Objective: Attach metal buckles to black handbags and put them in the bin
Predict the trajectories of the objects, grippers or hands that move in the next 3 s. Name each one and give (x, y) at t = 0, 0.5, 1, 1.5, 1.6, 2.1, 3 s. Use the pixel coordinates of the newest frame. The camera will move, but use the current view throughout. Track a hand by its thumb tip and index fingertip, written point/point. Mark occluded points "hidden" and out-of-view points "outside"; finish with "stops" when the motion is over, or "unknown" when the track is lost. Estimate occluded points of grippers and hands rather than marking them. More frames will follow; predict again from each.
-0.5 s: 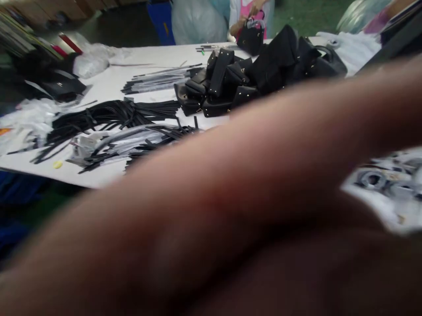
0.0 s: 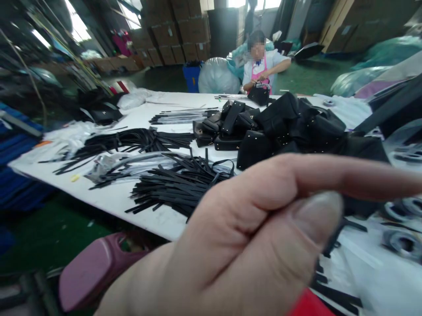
left hand: (276, 198)/(301, 183) (246, 207)/(251, 208) (250, 208)/(252, 210) (248, 214)/(254, 217) (248, 216)/(255, 218) (241, 208)/(247, 211) (248, 215)/(252, 221)

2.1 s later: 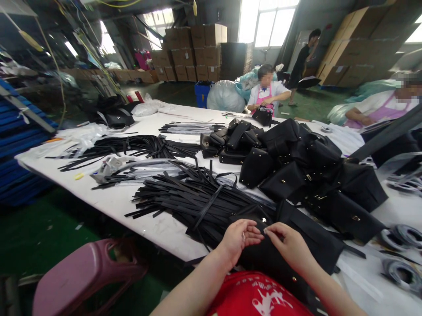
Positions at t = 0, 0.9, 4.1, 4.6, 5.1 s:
black handbag with gold buckle: (267, 255) (267, 255) hidden (362, 253) (320, 258)
left hand: (249, 221)/(255, 224) (255, 228)/(258, 236) (269, 231)/(255, 248) (313, 251)/(311, 252) (274, 232)/(270, 257)
right hand: (268, 231)/(265, 235) (254, 243)/(247, 250) unknown

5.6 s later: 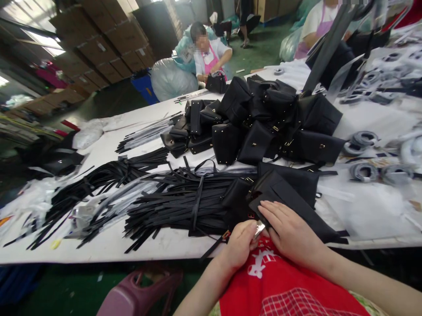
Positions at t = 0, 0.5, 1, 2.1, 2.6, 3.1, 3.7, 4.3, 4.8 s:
black handbag with gold buckle: (290, 206) (282, 207) (282, 204) (276, 203) (276, 204) (278, 202) (278, 202) (277, 197) (297, 188)
left hand: (257, 221)/(264, 239) (255, 232)/(255, 230) (256, 233)/(254, 241) (221, 240)/(220, 249) (257, 243)/(260, 240) (259, 252)/(255, 252) (249, 227)/(252, 228) (219, 229)/(223, 231) (219, 232)/(219, 233)
right hand: (268, 227)/(258, 210) (265, 231)/(254, 225) (267, 233)/(255, 226) (265, 234)/(253, 228) (265, 235)/(256, 227) (265, 234)/(258, 228) (265, 234)/(260, 230) (285, 195)/(283, 189) (312, 169)/(321, 168)

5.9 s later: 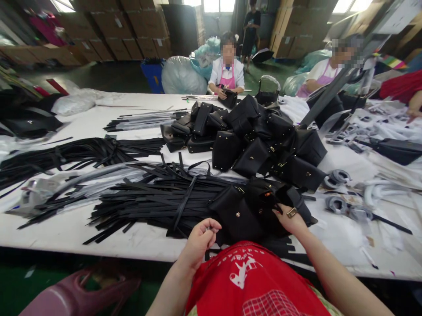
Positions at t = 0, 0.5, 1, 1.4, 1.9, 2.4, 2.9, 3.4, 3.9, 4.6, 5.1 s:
black handbag with gold buckle: (280, 206) (324, 201) (288, 211) (269, 198) (258, 201) (251, 164) (234, 204) (233, 206) stops
left hand: (218, 229)/(219, 229) (223, 231)/(223, 228) (219, 226)/(217, 227) (216, 228)/(214, 227) (216, 228)/(213, 228) (219, 217)/(217, 224) (238, 217)/(243, 214) (245, 215)/(241, 219) (245, 216)/(241, 220) (248, 219)/(248, 222) (249, 222)/(249, 223)
right hand: (274, 210)/(273, 209) (315, 193)/(302, 191) (289, 193)/(287, 193) (265, 202)/(265, 205) (264, 204)/(263, 207) (253, 173)/(252, 178) (241, 226)/(238, 229) (258, 226)/(254, 225) (253, 225)/(253, 232) (261, 238)/(258, 244) (259, 228)/(253, 224)

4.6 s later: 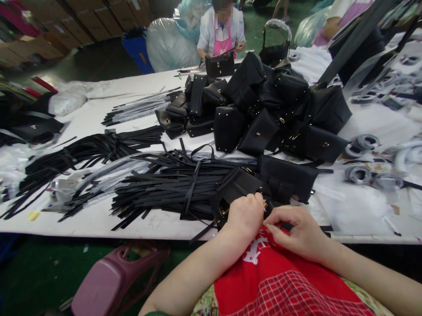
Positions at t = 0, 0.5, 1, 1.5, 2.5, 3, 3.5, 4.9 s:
black handbag with gold buckle: (239, 195) (237, 193) (236, 197) (236, 197) (235, 195) (237, 195) (237, 197) (204, 135)
left hand: (257, 203)/(257, 205) (257, 205)/(258, 206) (273, 218)/(266, 217) (266, 214)/(262, 215) (251, 212)/(258, 213) (231, 211)/(237, 219) (247, 220)/(244, 233) (178, 214)/(189, 210)
right hand: (271, 224)/(269, 230) (269, 213)/(262, 209) (267, 206)/(270, 214) (272, 206)/(272, 211) (245, 202)/(256, 210) (240, 204)/(249, 211) (240, 205)/(249, 213) (218, 97)/(224, 112)

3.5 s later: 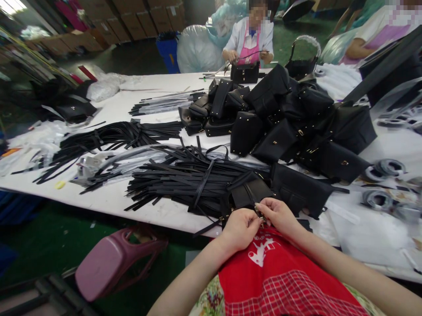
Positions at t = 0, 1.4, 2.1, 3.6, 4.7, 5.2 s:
black handbag with gold buckle: (251, 197) (229, 135) (209, 130) stops
black handbag with gold clasp: hidden hidden (242, 200) (254, 194) (275, 196) (275, 199)
left hand: (260, 219)/(255, 231) (196, 201)/(203, 202) (225, 193)/(228, 190) (204, 222)/(206, 222) (266, 214)/(263, 220) (258, 223)/(255, 224)
right hand: (254, 205)/(261, 214) (250, 102)/(252, 116) (236, 197)/(235, 190) (255, 212)/(254, 217) (275, 209)/(275, 225) (287, 228)/(286, 226)

